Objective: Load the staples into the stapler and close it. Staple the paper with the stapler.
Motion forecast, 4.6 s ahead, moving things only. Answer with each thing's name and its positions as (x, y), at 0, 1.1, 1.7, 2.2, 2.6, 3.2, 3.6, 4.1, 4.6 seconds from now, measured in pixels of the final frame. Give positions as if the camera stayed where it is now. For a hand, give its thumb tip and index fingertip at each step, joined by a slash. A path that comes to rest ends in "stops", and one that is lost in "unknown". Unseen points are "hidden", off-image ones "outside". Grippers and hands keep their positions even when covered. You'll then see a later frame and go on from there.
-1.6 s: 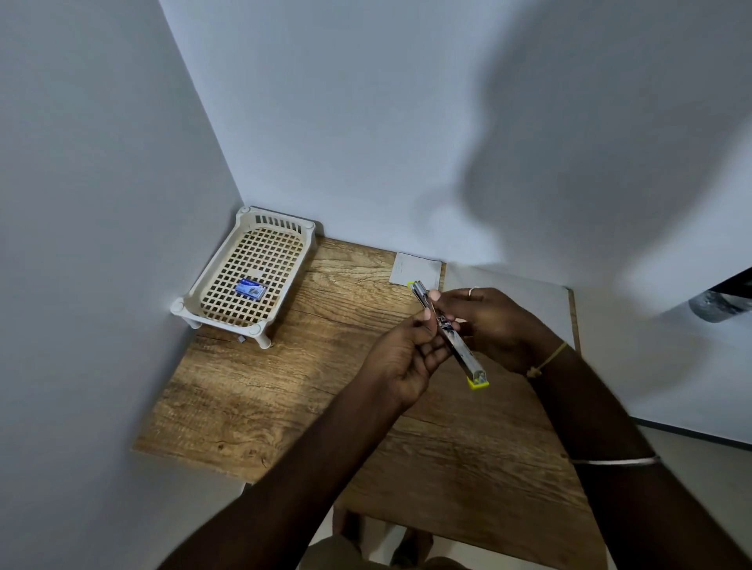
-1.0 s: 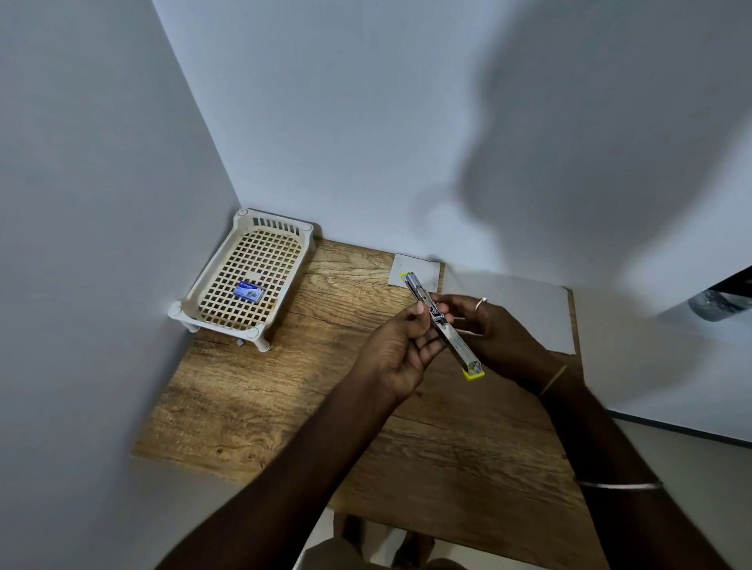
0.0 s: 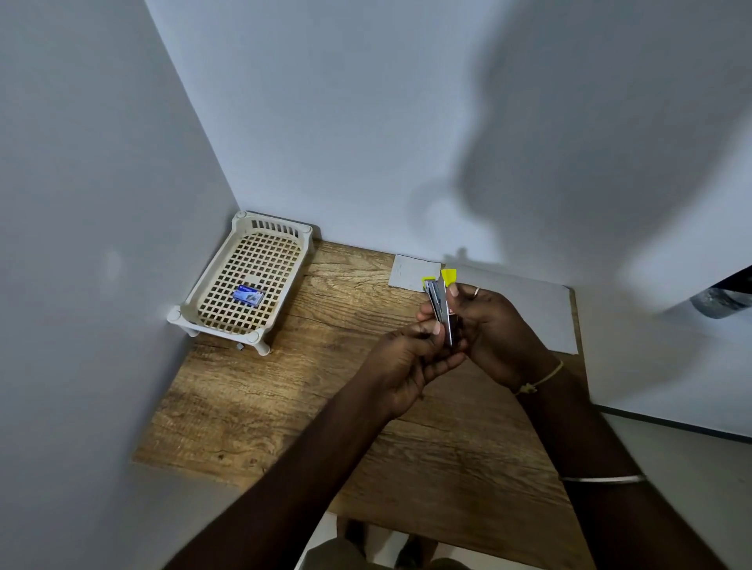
metal stapler with yellow tips: (443, 306) (418, 400) (416, 411) (425, 412) stops
small white folded paper: (415, 273) (415, 273) (415, 273) (415, 273) (415, 273) (415, 284) (409, 330) (406, 350) (407, 350)
left hand: (446, 334)/(457, 326) (403, 406)/(411, 376) (406, 414)/(419, 393) (392, 362)/(392, 339) (385, 318)/(390, 287) (398, 326)/(400, 296) (388, 380)/(393, 341) (380, 376)/(378, 350) (388, 367)/(385, 360)
right hand: (446, 286)/(427, 293) (423, 405)/(415, 378) (419, 416)/(411, 397) (411, 359)/(426, 327) (408, 314)/(423, 279) (405, 327)/(418, 299) (408, 378)/(413, 349) (412, 399)/(410, 365) (415, 391)/(415, 358)

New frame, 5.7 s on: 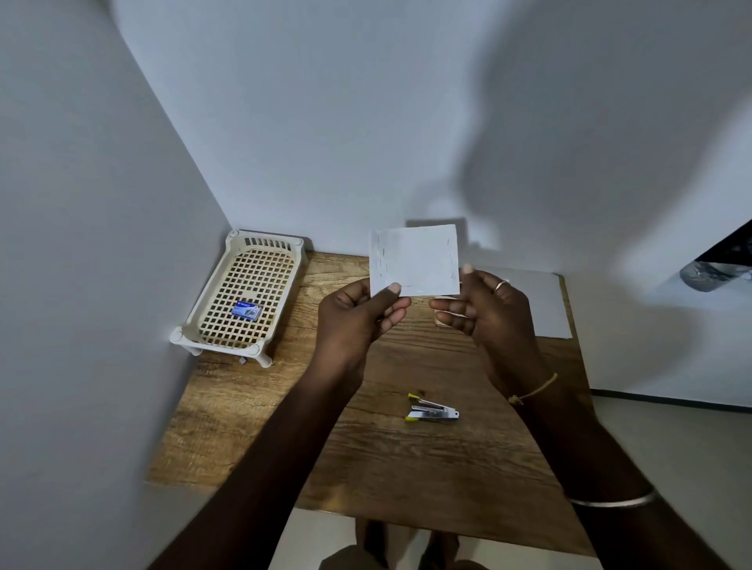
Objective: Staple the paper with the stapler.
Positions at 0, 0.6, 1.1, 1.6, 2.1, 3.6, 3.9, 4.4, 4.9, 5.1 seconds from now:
metal stapler with yellow tips: (431, 411) (423, 410) (413, 349) (409, 329) (410, 333) (401, 332) (404, 333) (410, 339) (426, 347) (431, 350)
small white folded paper: (414, 261) (406, 273) (411, 275) (420, 284) (424, 288) (424, 293) (421, 291) (416, 287) (413, 291) (413, 292)
left hand: (396, 288)/(397, 283) (386, 300)/(390, 298) (389, 297)/(390, 297) (400, 305)/(402, 302) (402, 313)/(402, 319) (395, 319)/(403, 317) (394, 316)/(399, 315) (392, 312)/(397, 314) (387, 313)/(390, 312) (391, 316)/(391, 312)
right hand: (462, 268)/(447, 274) (429, 416)/(426, 400) (413, 343)/(401, 341) (409, 325)/(397, 322) (409, 331)/(400, 333) (399, 334)/(410, 335) (404, 336)/(409, 334) (409, 345)/(415, 335) (422, 360)/(425, 339) (428, 356)/(427, 343)

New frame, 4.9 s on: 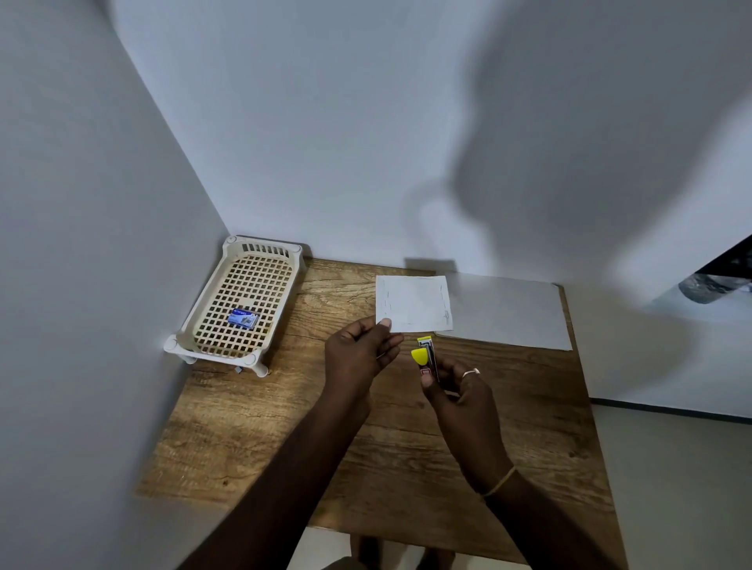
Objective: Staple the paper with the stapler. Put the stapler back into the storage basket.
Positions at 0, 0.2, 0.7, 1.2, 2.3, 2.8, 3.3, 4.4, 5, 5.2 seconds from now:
metal stapler with yellow tips: (427, 362) (431, 364) (441, 371) (430, 409) (433, 424) stops
small white folded paper: (414, 303) (414, 305) (406, 312) (406, 342) (407, 364) (405, 348) (402, 324) (403, 310) (409, 282) (409, 281)
left hand: (387, 325)/(390, 324) (391, 329)/(391, 324) (386, 334)/(386, 329) (387, 360)/(387, 356) (388, 381)/(387, 376) (387, 365)/(388, 361) (385, 336)/(382, 334) (396, 351)/(393, 322) (402, 320)/(399, 291) (401, 318)/(398, 290)
right hand: (423, 374)/(426, 352) (429, 370)/(427, 356) (431, 384)/(438, 364) (441, 427)/(433, 398) (446, 436)/(431, 405) (430, 359)/(437, 363) (424, 337)/(428, 341) (398, 343)/(404, 318) (406, 309)/(411, 288) (407, 312)/(412, 288)

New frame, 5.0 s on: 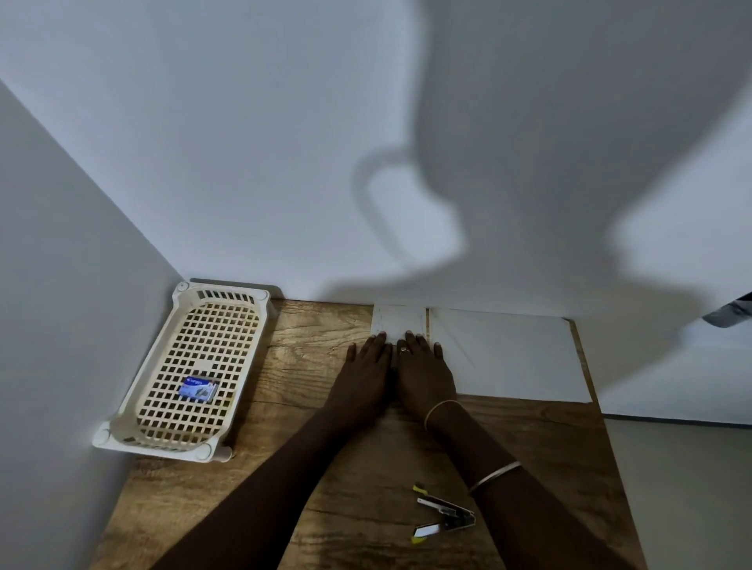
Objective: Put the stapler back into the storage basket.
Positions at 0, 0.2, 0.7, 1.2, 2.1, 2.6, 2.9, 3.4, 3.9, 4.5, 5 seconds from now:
metal stapler with yellow tips: (444, 515) (444, 515) (444, 515) (436, 518) (385, 455) (250, 353) (213, 335) (217, 339) stops
left hand: (392, 376)/(388, 338) (391, 375)/(387, 338) (398, 447)/(405, 419) (428, 549)/(422, 480) (368, 476)/(374, 437) (226, 376)/(234, 344) (177, 357)/(199, 322) (200, 355)/(207, 321) (204, 357)/(200, 307) (317, 416)/(323, 377) (424, 505)/(425, 467)
right hand: (397, 361)/(401, 333) (398, 365)/(403, 334) (434, 438)/(427, 408) (444, 533)/(441, 481) (413, 476)/(399, 452) (270, 361)/(263, 352) (234, 338)/(231, 335) (234, 343)/(234, 338) (243, 348)/(243, 319) (352, 432)/(353, 399) (454, 452)/(464, 427)

